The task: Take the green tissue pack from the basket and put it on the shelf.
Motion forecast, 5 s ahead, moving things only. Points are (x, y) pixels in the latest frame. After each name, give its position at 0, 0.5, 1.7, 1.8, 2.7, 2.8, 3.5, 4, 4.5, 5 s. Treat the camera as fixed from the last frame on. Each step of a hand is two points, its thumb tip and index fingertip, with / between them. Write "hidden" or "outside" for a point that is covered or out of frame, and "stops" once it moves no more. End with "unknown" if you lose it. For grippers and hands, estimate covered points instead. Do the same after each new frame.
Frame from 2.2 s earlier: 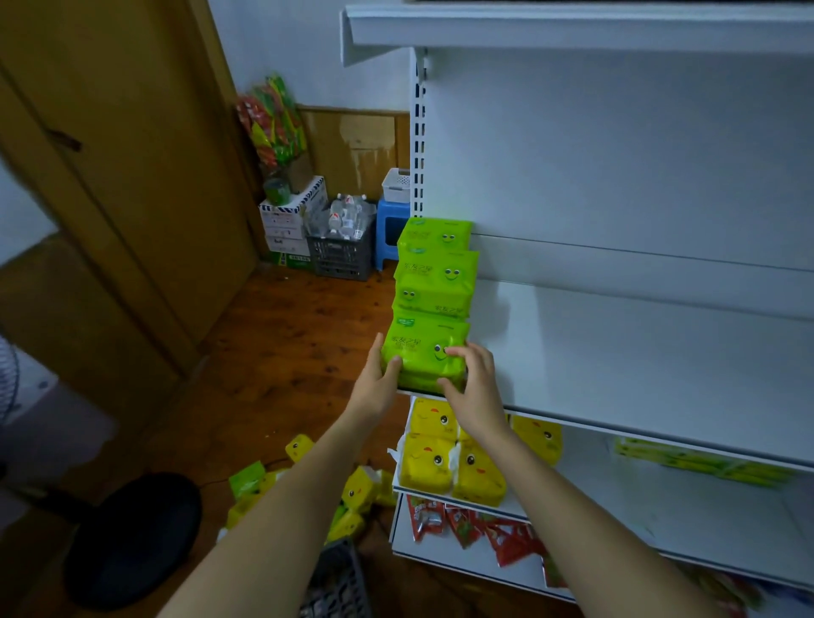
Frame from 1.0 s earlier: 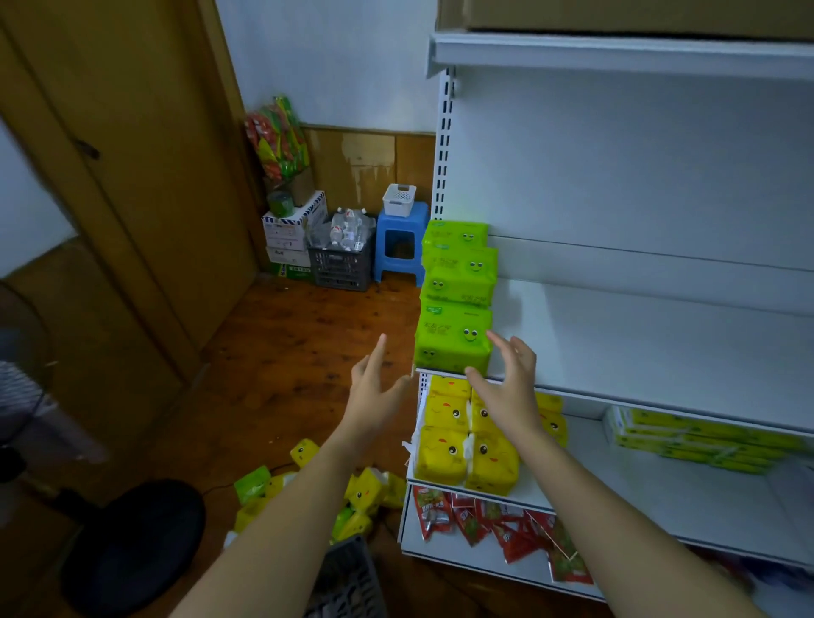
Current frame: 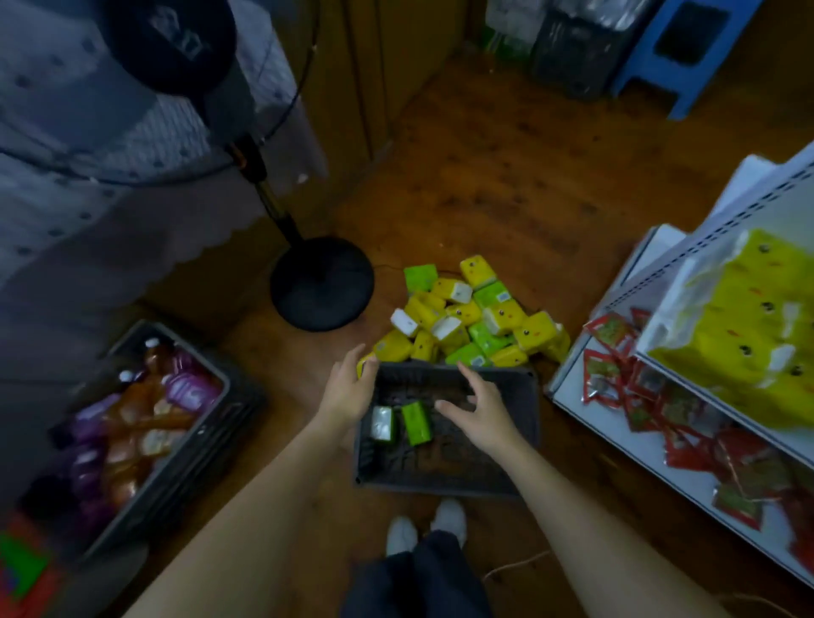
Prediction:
green tissue pack: (416, 423) (416, 423) (448, 395) (456, 384) (686, 258) (776, 245) outside outside outside outside
left hand: (375, 354)/(363, 342) (406, 407)/(402, 397) (423, 390)/(423, 377) (430, 380)/(431, 363) (629, 221)/(609, 174) (717, 198)/(699, 146) outside outside outside outside
right hand: (435, 398)/(456, 360) (428, 433)/(445, 421) (475, 393)/(468, 394) (493, 381)/(488, 381) outside outside outside outside outside outside

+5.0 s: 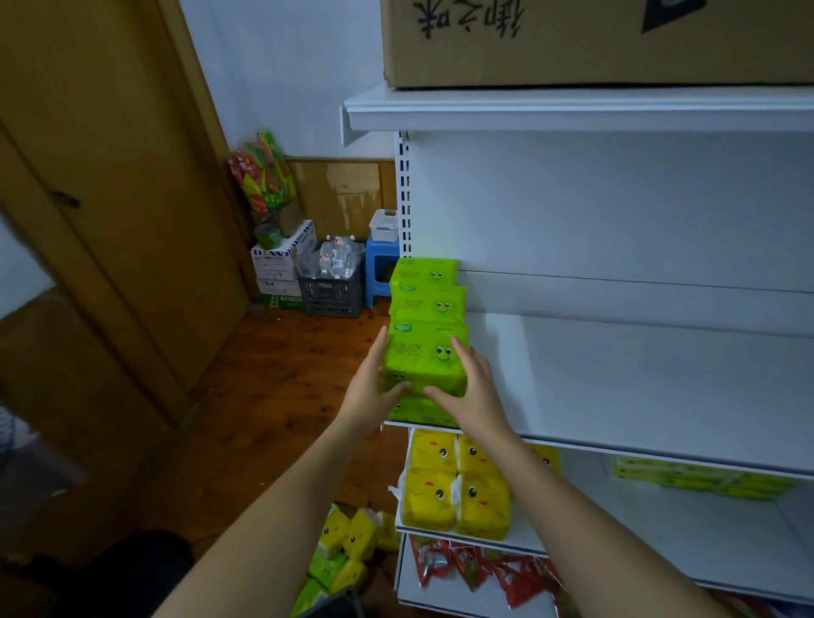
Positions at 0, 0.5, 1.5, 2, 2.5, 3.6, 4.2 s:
left hand: (408, 385)/(384, 328) (310, 457)/(262, 418) outside outside outside outside outside/(81, 569)
right hand: (423, 383)/(452, 333) (328, 432)/(342, 368) outside outside outside outside outside/(185, 557)

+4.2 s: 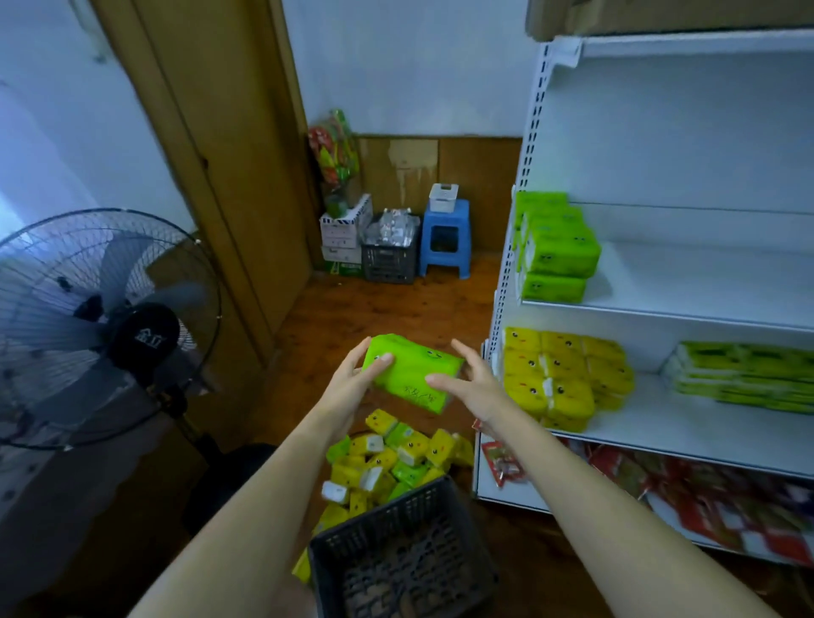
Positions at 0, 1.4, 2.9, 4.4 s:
green tissue pack: (412, 372) (668, 250) (594, 231) (617, 218)
left hand: (398, 352)/(385, 339) (646, 239)/(628, 226) (581, 218)/(557, 214) (443, 258)/(421, 250)
right hand: (422, 373)/(446, 337) (682, 257)/(685, 243) (600, 248)/(599, 234) (491, 252)/(498, 222)

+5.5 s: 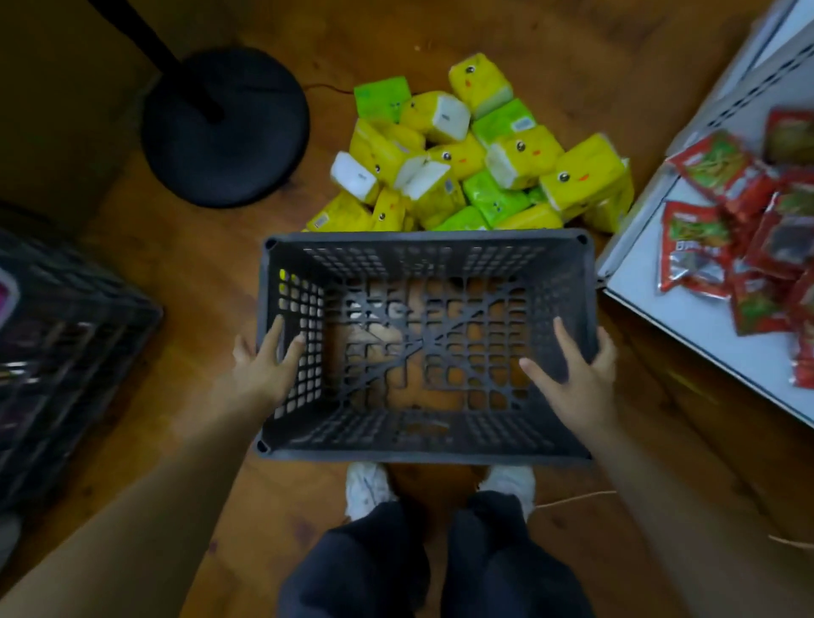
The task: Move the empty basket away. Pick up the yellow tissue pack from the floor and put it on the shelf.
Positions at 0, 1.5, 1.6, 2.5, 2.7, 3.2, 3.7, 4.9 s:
dark gray plastic basket: (427, 344) (78, 488) (97, 485) (75, 401) (75, 401) (75, 401) hidden hidden
yellow tissue pack: (430, 190) (430, 190) (430, 190) (430, 190) (430, 190) (430, 190) (434, 192) (450, 160)
right hand: (525, 356)/(560, 315) (179, 394)/(202, 335) (185, 388)/(208, 326) (489, 221)/(529, 164) (497, 217)/(526, 166) (425, 193)/(448, 145) (430, 194)/(453, 148) (467, 131)/(473, 108)

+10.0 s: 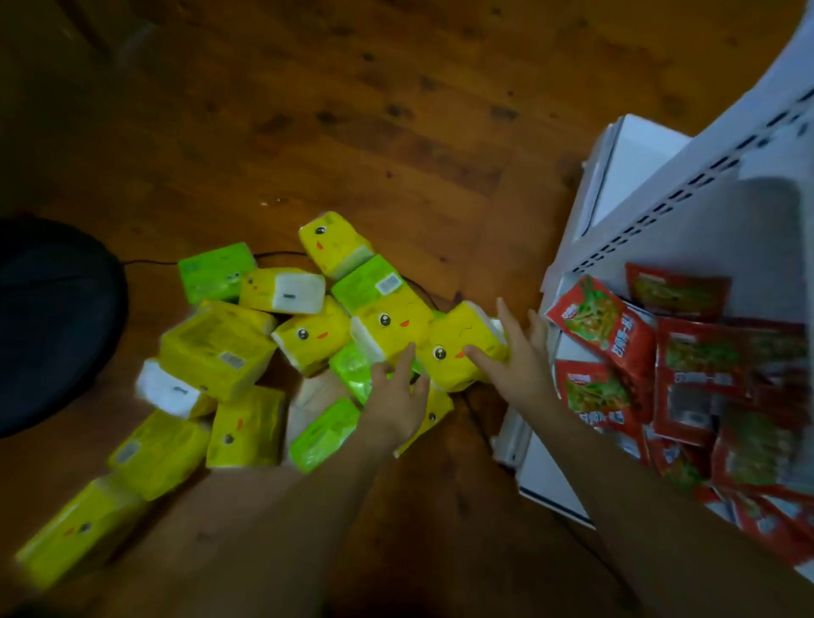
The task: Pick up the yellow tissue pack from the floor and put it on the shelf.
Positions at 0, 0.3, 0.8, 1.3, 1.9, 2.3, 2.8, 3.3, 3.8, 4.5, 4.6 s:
yellow tissue pack: (460, 345) (456, 347) (480, 295) hidden hidden hidden hidden outside hidden hidden hidden
left hand: (426, 372)/(408, 338) (447, 360)/(430, 338) (416, 312)/(388, 235) unknown
right hand: (466, 344)/(500, 294) (453, 354)/(477, 311) (493, 312)/(558, 232) unknown

